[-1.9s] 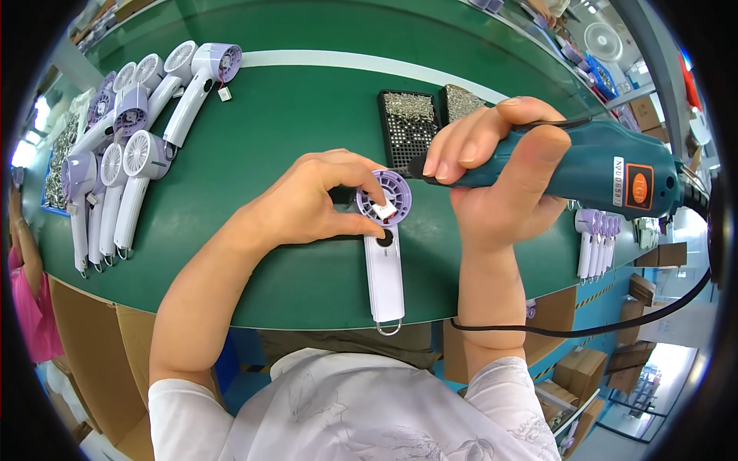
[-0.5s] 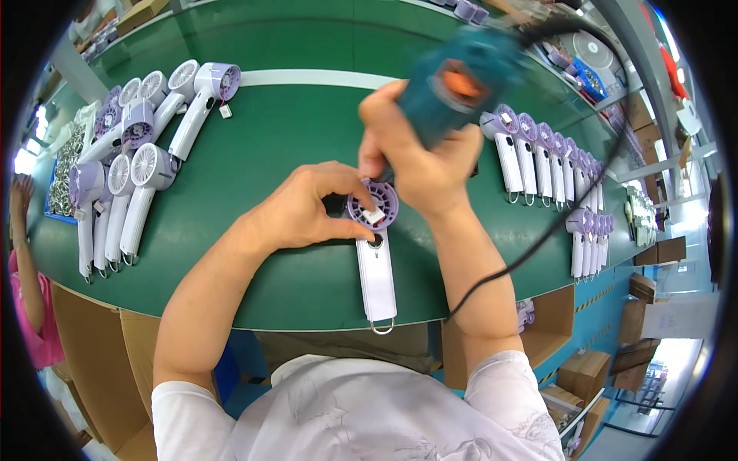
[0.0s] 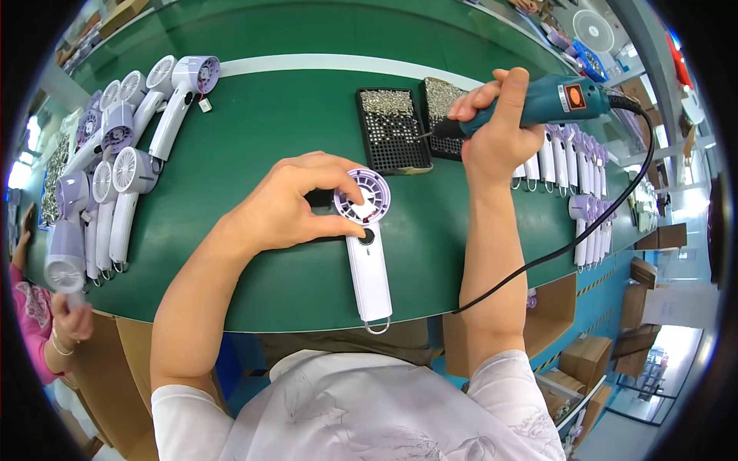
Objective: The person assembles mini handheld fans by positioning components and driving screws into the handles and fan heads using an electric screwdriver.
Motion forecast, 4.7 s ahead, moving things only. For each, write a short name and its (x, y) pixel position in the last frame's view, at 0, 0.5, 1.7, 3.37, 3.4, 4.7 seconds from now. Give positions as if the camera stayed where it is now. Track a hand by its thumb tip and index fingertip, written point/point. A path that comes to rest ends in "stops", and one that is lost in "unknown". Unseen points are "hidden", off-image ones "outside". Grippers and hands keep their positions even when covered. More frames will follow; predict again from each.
teal electric screwdriver: (533, 104) (516, 98) (540, 104) (418, 100) (421, 99) (569, 265)
white and purple handheld fan: (367, 245) (367, 246) (367, 238) (356, 236) (356, 234) (553, 247)
left hand: (356, 235)/(356, 201) (356, 235)/(357, 201) (355, 227)/(354, 193) (345, 223)/(340, 190) (348, 222)/(343, 190) (366, 218)/(377, 154)
right hand: (516, 69)/(493, 76) (496, 65)/(475, 81) (528, 66)/(499, 69) (340, 128)/(362, 105) (347, 128)/(366, 109) (554, 282)/(565, 277)

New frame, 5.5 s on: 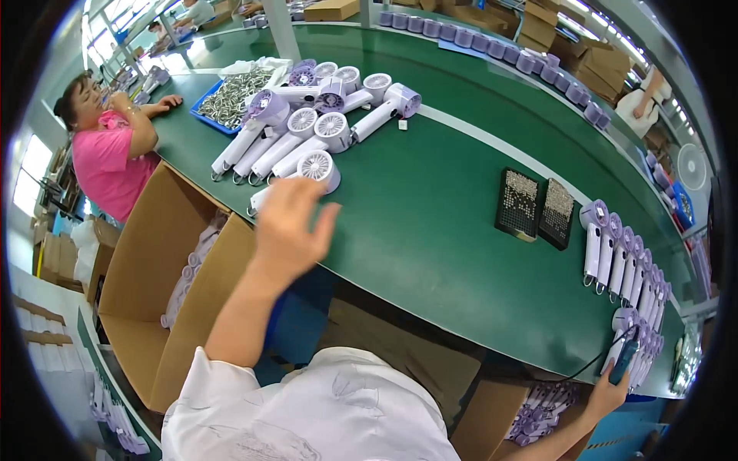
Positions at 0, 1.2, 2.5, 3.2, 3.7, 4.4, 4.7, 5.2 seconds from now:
teal electric screwdriver: (624, 360) (458, 327) (619, 201) (606, 202) (603, 196) (608, 198) (605, 224) (571, 231)
white and purple handheld fan: (297, 184) (428, 211) (468, 197) (465, 202) (467, 203) (469, 203) (475, 199) (474, 197)
left hand: (335, 214)/(331, 191) (455, 231)/(453, 213) (484, 215)/(470, 217) (484, 217)/(470, 219) (484, 217)/(470, 219) (483, 218)/(469, 218) (489, 214)/(472, 220) (489, 211)/(472, 220)
right hand: (615, 360)/(625, 363) (466, 294)/(495, 276) (613, 176)/(598, 180) (597, 176)/(587, 179) (590, 172)/(580, 181) (593, 173)/(585, 176) (618, 208)/(597, 189) (566, 265)/(554, 207)

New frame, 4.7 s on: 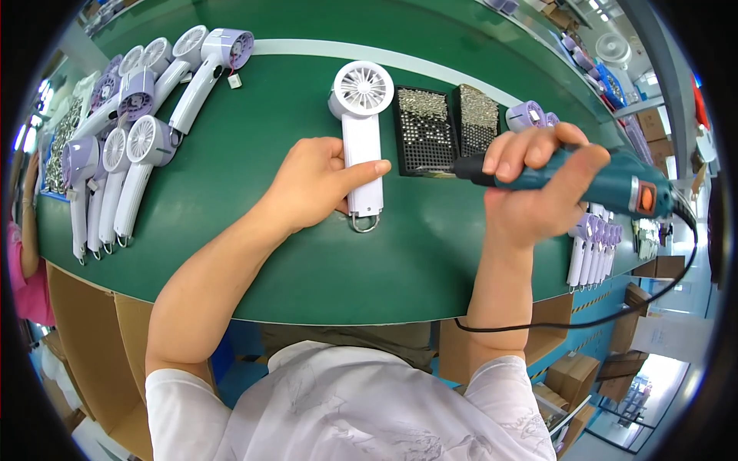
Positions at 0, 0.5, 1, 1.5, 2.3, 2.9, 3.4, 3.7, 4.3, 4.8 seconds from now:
teal electric screwdriver: (577, 179) (544, 244) (526, 241) (517, 237) (593, 244) (446, 144) (404, 166) (407, 162) (409, 158) (421, 140)
white and purple handheld fan: (362, 138) (358, 138) (359, 138) (360, 138) (356, 135) (295, 191) (318, 235) (344, 239) (340, 240) (360, 249)
left hand: (387, 166)/(366, 173) (385, 162)/(365, 172) (389, 160)/(368, 172) (388, 164)/(366, 173) (383, 159)/(363, 170) (292, 230)/(266, 229) (309, 264)/(288, 259) (341, 274)/(320, 261) (330, 219)/(355, 153) (348, 232)/(361, 171)
right hand: (596, 155)/(561, 125) (537, 302)/(508, 193) (501, 303)/(482, 194) (469, 267)/(456, 193) (584, 234)/(554, 178) (402, 166)/(402, 161) (369, 185)/(383, 196) (378, 178)/(391, 187) (372, 178)/(386, 177) (394, 168)/(414, 173)

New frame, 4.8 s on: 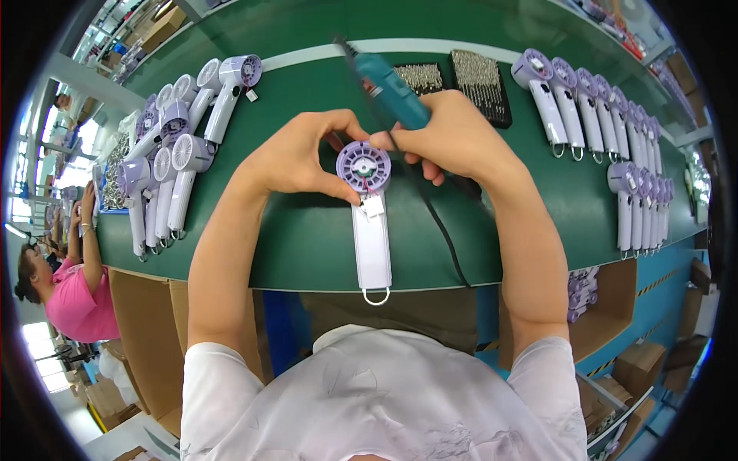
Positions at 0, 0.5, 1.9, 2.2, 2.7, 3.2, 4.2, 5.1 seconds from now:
teal electric screwdriver: (406, 106) (550, 23) (519, 44) (533, 48) (492, 83) (441, 76) (598, 64) (572, 67)
white and purple handheld fan: (369, 216) (376, 215) (383, 215) (389, 216) (394, 215) (392, 215) stops
left hand: (357, 201)/(364, 146) (368, 205)/(379, 142) (374, 203)/(384, 146) (379, 204)/(388, 148) (386, 203)/(394, 144) (385, 203)/(392, 145) (384, 207)/(391, 148) (377, 216)/(386, 151)
right hand: (383, 136)/(410, 139) outside/(502, 8) (485, 19)/(479, 43) (503, 16)/(491, 33) (581, 50)/(441, 20) (459, 69)/(381, 60) (584, 69)/(503, 35) (542, 46)/(528, 51)

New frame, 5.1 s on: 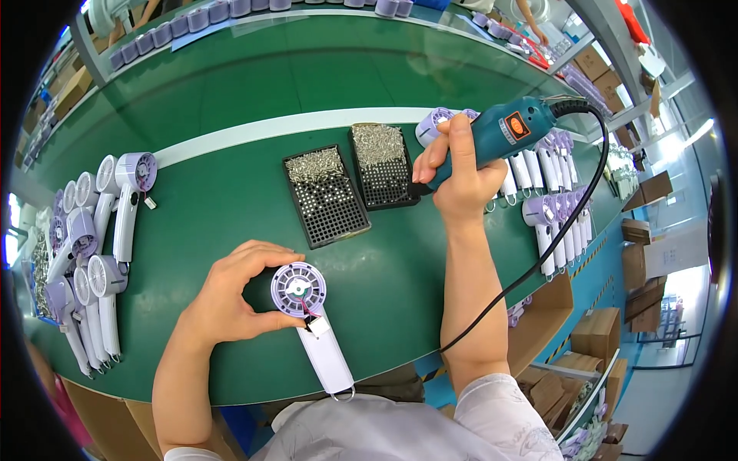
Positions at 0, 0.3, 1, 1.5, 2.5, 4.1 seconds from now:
teal electric screwdriver: (490, 138) (487, 139) (515, 158) (429, 295) (362, 203) (422, 125)
white and purple handheld fan: (315, 330) (315, 328) (321, 330) (333, 327) stops
left hand: (302, 326)/(296, 262) (302, 324)/(298, 262) (308, 320)/(303, 262) (321, 316)/(316, 259) (323, 316)/(309, 258) (320, 316)/(315, 259)
right hand: (458, 120)/(440, 124) (454, 121)/(438, 127) (506, 129)/(473, 126) (491, 302)/(365, 244) (273, 234)/(288, 226) (382, 109)/(378, 121)

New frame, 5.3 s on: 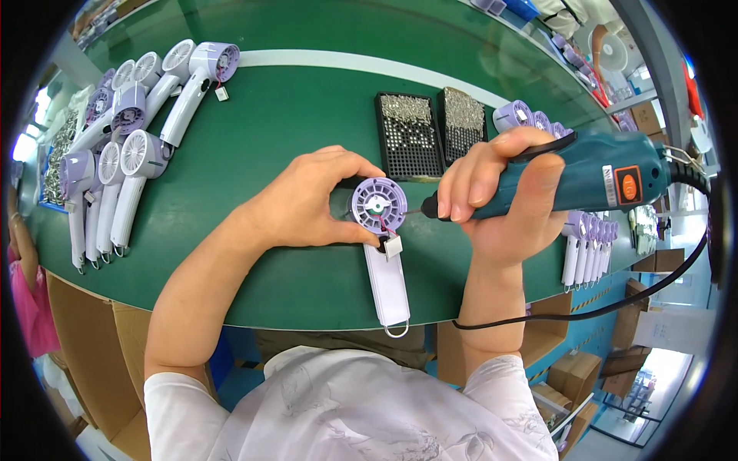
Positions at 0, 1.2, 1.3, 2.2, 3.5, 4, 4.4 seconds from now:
teal electric screwdriver: (559, 177) (511, 171) (505, 169) (451, 294) (560, 266) (586, 295) (580, 296)
white and purple handheld fan: (384, 252) (393, 246) (394, 240) (396, 229) (552, 234) (561, 250) hidden
white and purple handheld fan: (135, 184) (135, 184) (135, 184) (135, 184) (135, 184) (139, 181) (155, 194)
left hand: (371, 240)/(380, 182) (380, 236)/(386, 180) (381, 233)/(386, 178) (375, 217)/(375, 163) (381, 237)/(384, 212) (156, 201)/(136, 188) (158, 215)/(144, 215)
right hand: (535, 160)/(504, 143) (446, 184)/(453, 175) (448, 182)/(449, 172) (417, 311)/(449, 285) (546, 275)/(557, 274) (575, 285)/(589, 278) (552, 258)/(569, 240)

